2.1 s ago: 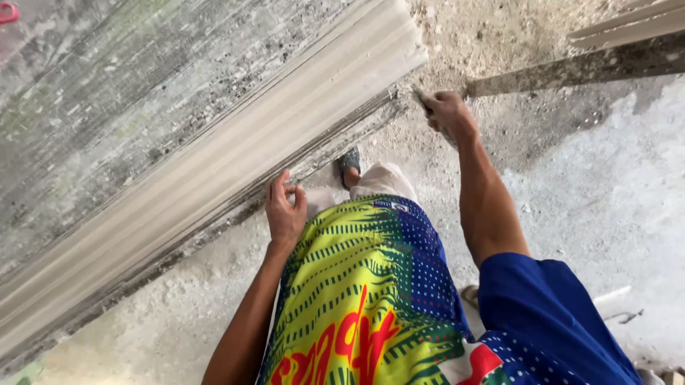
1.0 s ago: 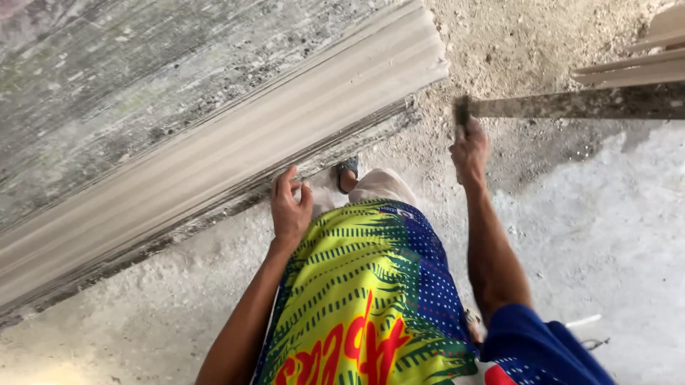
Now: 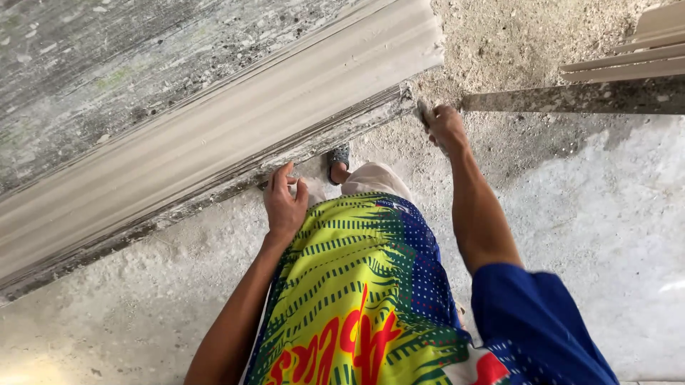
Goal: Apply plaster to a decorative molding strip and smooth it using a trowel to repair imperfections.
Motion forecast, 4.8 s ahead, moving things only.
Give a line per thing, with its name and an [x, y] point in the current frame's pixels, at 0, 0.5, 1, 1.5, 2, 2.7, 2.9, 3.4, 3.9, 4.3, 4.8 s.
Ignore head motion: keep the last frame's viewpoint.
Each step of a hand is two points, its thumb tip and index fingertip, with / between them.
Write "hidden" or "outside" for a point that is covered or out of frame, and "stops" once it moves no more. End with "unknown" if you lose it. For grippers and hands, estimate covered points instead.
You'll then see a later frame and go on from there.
small metal putty knife: [427, 119] [416, 137] [436, 107] [426, 110] [451, 109] [441, 110] [439, 126] [426, 108] [466, 116] [432, 100] [438, 106]
left hand: [301, 183]/[290, 163] [299, 179]/[288, 161] [295, 184]/[283, 168] [295, 176]/[283, 157] [293, 180]/[281, 163] [292, 178]/[281, 159] [296, 181]/[285, 162] [293, 182]/[281, 163] [292, 182]/[280, 165] [302, 176]/[291, 157] [278, 188]/[264, 173]
right hand: [426, 110]/[422, 120] [418, 143]/[411, 127] [450, 114]/[434, 98] [445, 112]/[428, 102] [453, 102]/[448, 87] [440, 119]/[439, 110] [431, 125]/[434, 115] [433, 107]/[429, 102] [463, 119]/[462, 112] [452, 109]/[450, 97] [442, 116]/[442, 115]

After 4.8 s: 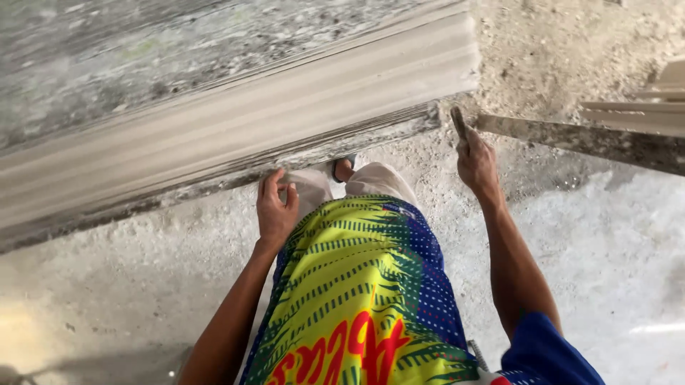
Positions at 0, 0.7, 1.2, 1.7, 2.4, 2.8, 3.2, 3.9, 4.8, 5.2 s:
small metal putty knife: [461, 128] [263, 170] [429, 142] [435, 136] [224, 170] [460, 123] [265, 163] [501, 107] [428, 161] [423, 134]
left hand: [291, 185]/[279, 168] [247, 204]/[230, 194] [241, 206]/[226, 197] [230, 193]/[214, 184] [215, 208]/[200, 200] [214, 187]/[197, 180] [221, 190]/[204, 181] [211, 191]/[196, 183] [258, 165]/[246, 148] [268, 167]/[259, 149]
right hand: [464, 139]/[464, 138] [273, 180]/[280, 171] [432, 158]/[425, 135] [441, 146]/[442, 125] [237, 184]/[221, 163] [456, 129]/[460, 121] [271, 176]/[272, 159] [498, 110]/[485, 95] [428, 158]/[429, 169] [421, 149]/[427, 127]

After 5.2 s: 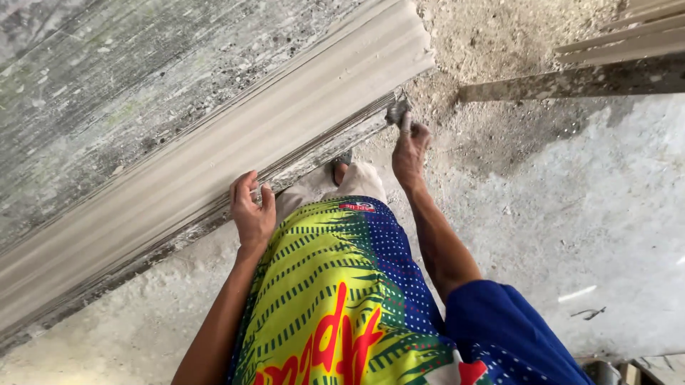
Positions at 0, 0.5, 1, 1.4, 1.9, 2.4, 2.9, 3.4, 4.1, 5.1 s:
small metal putty knife: [404, 120] [404, 153] [537, 57] [462, 124] [387, 121] [399, 104] [437, 103] [472, 87] [459, 87] [456, 77]
left hand: [266, 188]/[254, 173] [269, 187]/[259, 171] [263, 189]/[251, 176] [269, 167]/[256, 155] [251, 152]/[240, 139] [222, 179]/[210, 168] [241, 166]/[231, 154] [258, 161]/[250, 147] [266, 153]/[259, 139] [426, 81]/[400, 11]
right hand: [406, 135]/[405, 112] [412, 160]/[409, 140] [534, 70]/[529, 55] [459, 120]/[460, 114] [382, 120]/[381, 116] [400, 105]/[411, 105] [436, 100]/[443, 113] [466, 80]/[479, 105] [458, 82]/[469, 103] [459, 79]/[447, 74]

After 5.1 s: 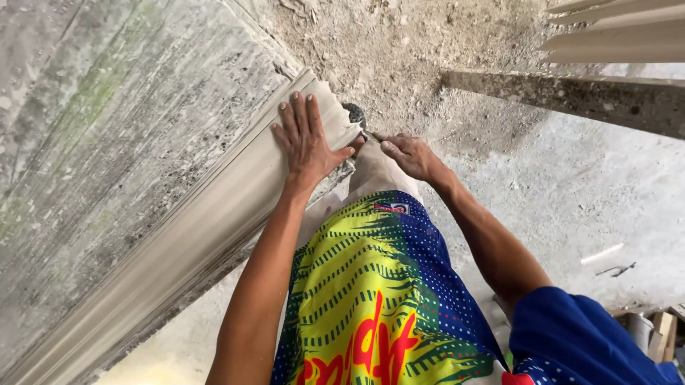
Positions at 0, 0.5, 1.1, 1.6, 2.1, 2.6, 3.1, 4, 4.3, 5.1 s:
small metal putty knife: [383, 139] [370, 134] [364, 124] [353, 108] [348, 103] [350, 106] [327, 61] [332, 31] [239, 123] [218, 135]
left hand: [351, 152]/[307, 95] [349, 151]/[308, 96] [349, 151]/[310, 97] [348, 152]/[310, 97] [347, 155]/[309, 100] [350, 153]/[309, 99] [335, 150]/[286, 118] [200, 238]/[201, 262] stops
right hand: [384, 145]/[376, 133] [374, 136]/[364, 129] [367, 132]/[364, 129] [347, 104]/[358, 116] [342, 96]/[352, 107] [344, 103]/[351, 103] [335, 68]/[337, 63] [337, 38]/[344, 31] [242, 118]/[254, 109] [221, 136]/[216, 129]

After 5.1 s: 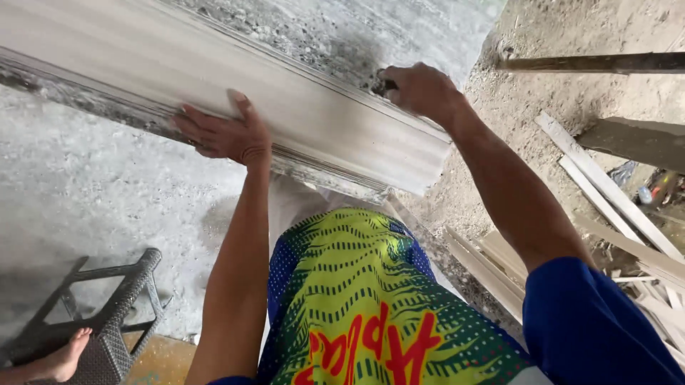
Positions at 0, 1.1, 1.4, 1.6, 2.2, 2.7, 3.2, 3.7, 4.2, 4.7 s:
small metal putty knife: [387, 86] [515, 113] [476, 109] [473, 120] [403, 95] [402, 88] [478, 107] [470, 159] [440, 129] [275, 41]
left hand: [237, 96]/[181, 109] [239, 97]/[183, 107] [238, 98]/[182, 110] [241, 103]/[185, 113] [239, 99]/[182, 110] [242, 98]/[185, 109] [244, 102]/[187, 111] [240, 97]/[183, 108] [198, 94]/[147, 103] [197, 82]/[135, 86]
right hand: [394, 92]/[388, 80] [519, 94]/[507, 98] [476, 92]/[470, 94] [464, 108]/[458, 111] [402, 92]/[420, 102] [407, 90]/[426, 91] [480, 118]/[486, 113] [471, 164]/[468, 154] [445, 133]/[444, 120] [292, 57]/[287, 38]

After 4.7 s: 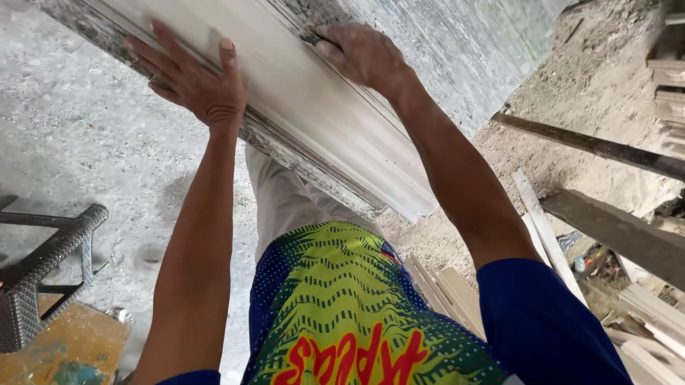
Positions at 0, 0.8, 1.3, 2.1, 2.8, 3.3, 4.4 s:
small metal putty knife: [318, 38] [285, 15] [361, 84] outside outside outside outside
left hand: [225, 53]/[154, 36] [233, 50]/[156, 29] [236, 54]/[160, 34] [239, 56]/[170, 33] outside outside outside
right hand: [331, 59]/[330, 39] [298, 28]/[295, 10] [362, 87]/[357, 70] outside outside outside outside

